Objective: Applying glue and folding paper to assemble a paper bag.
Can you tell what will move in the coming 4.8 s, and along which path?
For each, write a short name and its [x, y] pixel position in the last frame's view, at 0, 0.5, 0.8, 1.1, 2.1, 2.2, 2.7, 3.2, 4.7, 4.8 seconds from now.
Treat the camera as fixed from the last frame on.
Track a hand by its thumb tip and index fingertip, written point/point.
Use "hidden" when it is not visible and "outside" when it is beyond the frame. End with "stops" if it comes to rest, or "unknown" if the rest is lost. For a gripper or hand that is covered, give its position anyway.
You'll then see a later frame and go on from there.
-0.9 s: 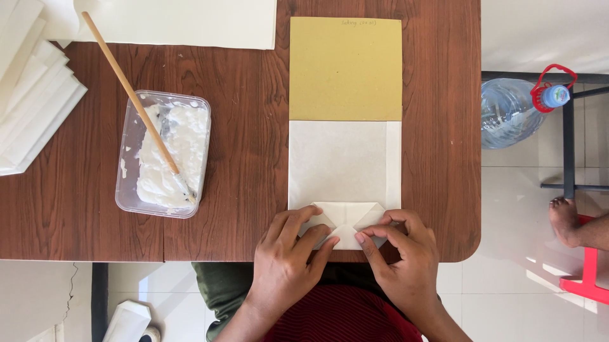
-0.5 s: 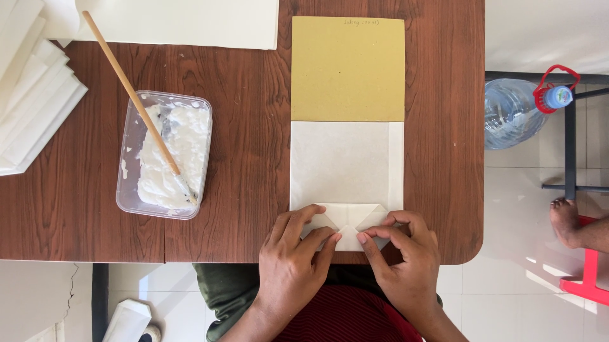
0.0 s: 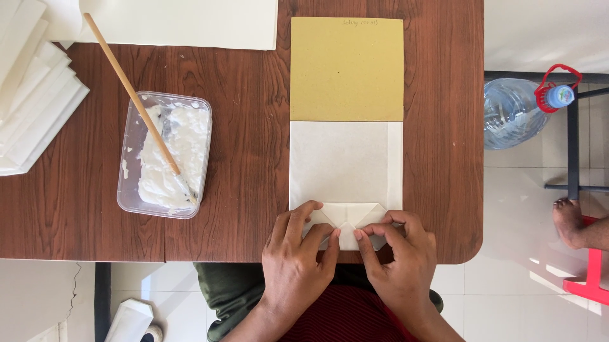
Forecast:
white paper bag: [345, 181] [343, 177] [344, 172] [344, 172] [343, 171] [344, 172] [345, 172] [344, 171] [353, 215] [356, 224]
yellow cardboard template: [346, 69] [335, 65] [337, 61] [337, 60] [337, 60] [337, 60] [337, 60] [341, 57] [342, 101] [339, 111]
left hand: [337, 227]/[330, 231] [337, 221]/[326, 232] [337, 218]/[327, 227] [343, 210]/[325, 215] [334, 229]/[341, 214] [333, 230]/[340, 212] [332, 230]/[349, 214] [334, 233]/[347, 208] [347, 299]/[349, 272] [354, 315]/[354, 284]
right hand: [357, 229]/[364, 230] [357, 222]/[368, 223] [357, 214]/[372, 219] [351, 209]/[391, 206] [355, 218]/[391, 207] [351, 214]/[392, 206] [362, 213]/[392, 212] [370, 246]/[388, 209] [358, 277]/[348, 304] [358, 271]/[345, 304]

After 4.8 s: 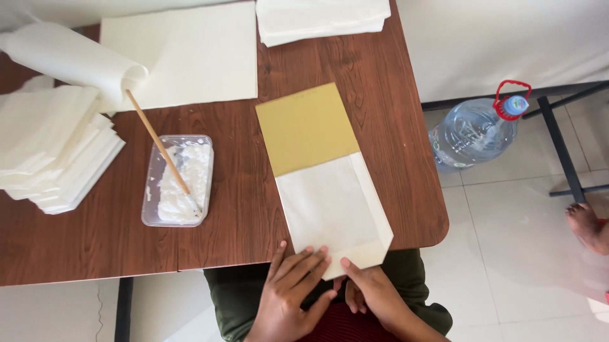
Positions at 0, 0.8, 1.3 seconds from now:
white paper bag: [332, 215] [333, 219] [336, 199]
yellow cardboard template: [306, 129] [282, 77] [188, 19]
left hand: [335, 287]/[331, 258] [272, 137]/[267, 140] outside/[106, 30]
right hand: [342, 258]/[337, 295] [354, 265]/[348, 258] [396, 238]/[403, 252]

